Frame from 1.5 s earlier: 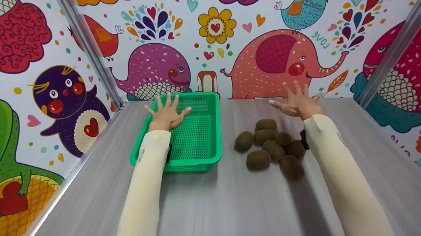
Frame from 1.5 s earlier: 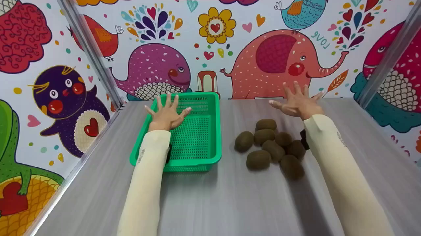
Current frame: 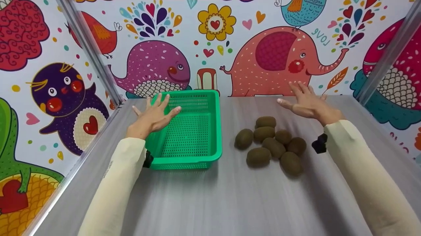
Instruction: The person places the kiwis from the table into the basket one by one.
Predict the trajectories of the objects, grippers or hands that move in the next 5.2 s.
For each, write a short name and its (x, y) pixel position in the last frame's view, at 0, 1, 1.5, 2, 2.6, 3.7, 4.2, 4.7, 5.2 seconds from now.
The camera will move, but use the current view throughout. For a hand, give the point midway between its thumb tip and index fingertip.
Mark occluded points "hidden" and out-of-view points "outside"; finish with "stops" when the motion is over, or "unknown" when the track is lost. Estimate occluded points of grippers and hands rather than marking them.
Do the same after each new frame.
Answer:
brown kiwi: (297, 146) (297, 146) (297, 146) (297, 146) (296, 147) (300, 144) (304, 133) (299, 128) (287, 123)
left hand: (174, 103) (152, 124) (143, 131) (141, 133) (138, 135) (137, 143) stops
right hand: (284, 96) (296, 108) (297, 120) (301, 134) (298, 143) (300, 143) (305, 131) (301, 125) (291, 121)

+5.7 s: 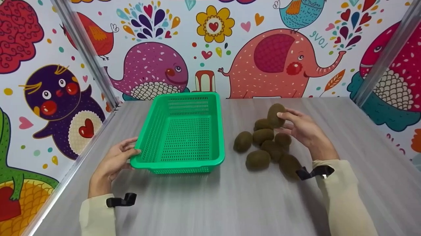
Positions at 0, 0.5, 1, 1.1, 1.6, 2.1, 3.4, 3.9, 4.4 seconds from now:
brown kiwi: (276, 116) (263, 104) (249, 97) (246, 96) (228, 100) (213, 104) (201, 117) (201, 118) (188, 120)
right hand: (280, 113) (264, 101) (248, 95) (245, 94) (229, 99) (211, 104) (203, 115) stops

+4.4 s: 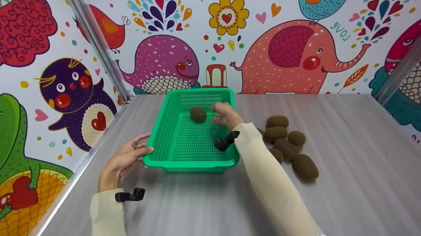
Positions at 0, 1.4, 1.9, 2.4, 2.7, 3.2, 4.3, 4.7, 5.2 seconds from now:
right hand: (216, 111) (235, 118) (253, 130) (272, 139) (283, 140) (300, 146) (303, 156) (300, 162) (301, 164)

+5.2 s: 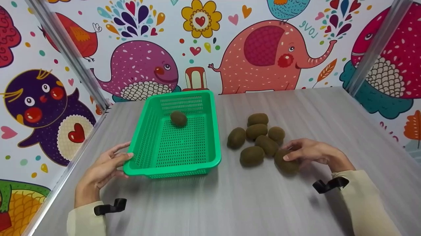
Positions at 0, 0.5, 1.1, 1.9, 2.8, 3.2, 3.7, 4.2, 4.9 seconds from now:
brown kiwi: (287, 161) (282, 157) (264, 151) (238, 135) (211, 116) (195, 112) (186, 110) (174, 110) (171, 118)
right hand: (281, 158) (280, 154) (263, 148) (241, 131) (214, 114) (199, 110) (187, 109) (178, 107) (177, 115)

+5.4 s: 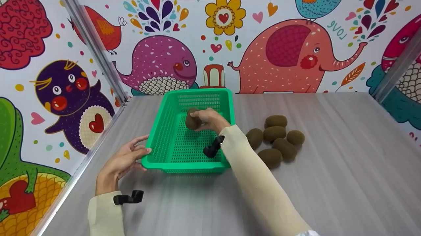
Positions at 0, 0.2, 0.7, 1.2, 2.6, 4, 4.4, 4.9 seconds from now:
brown kiwi: (193, 121) (193, 122) (199, 132) stops
right hand: (197, 115) (197, 117) (199, 116) (199, 111) (227, 115) (279, 122) (290, 121) (293, 129)

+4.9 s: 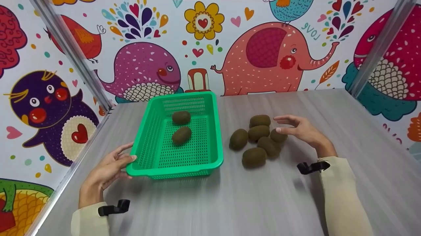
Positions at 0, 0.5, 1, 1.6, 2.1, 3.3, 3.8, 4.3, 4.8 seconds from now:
brown kiwi: (279, 135) (279, 135) (279, 135) (278, 131) (276, 125) (262, 118) (250, 116) (232, 110) (214, 104)
right hand: (275, 127) (277, 136) (276, 138) (276, 133) (278, 122) (264, 116) (250, 115) (233, 110) (214, 103)

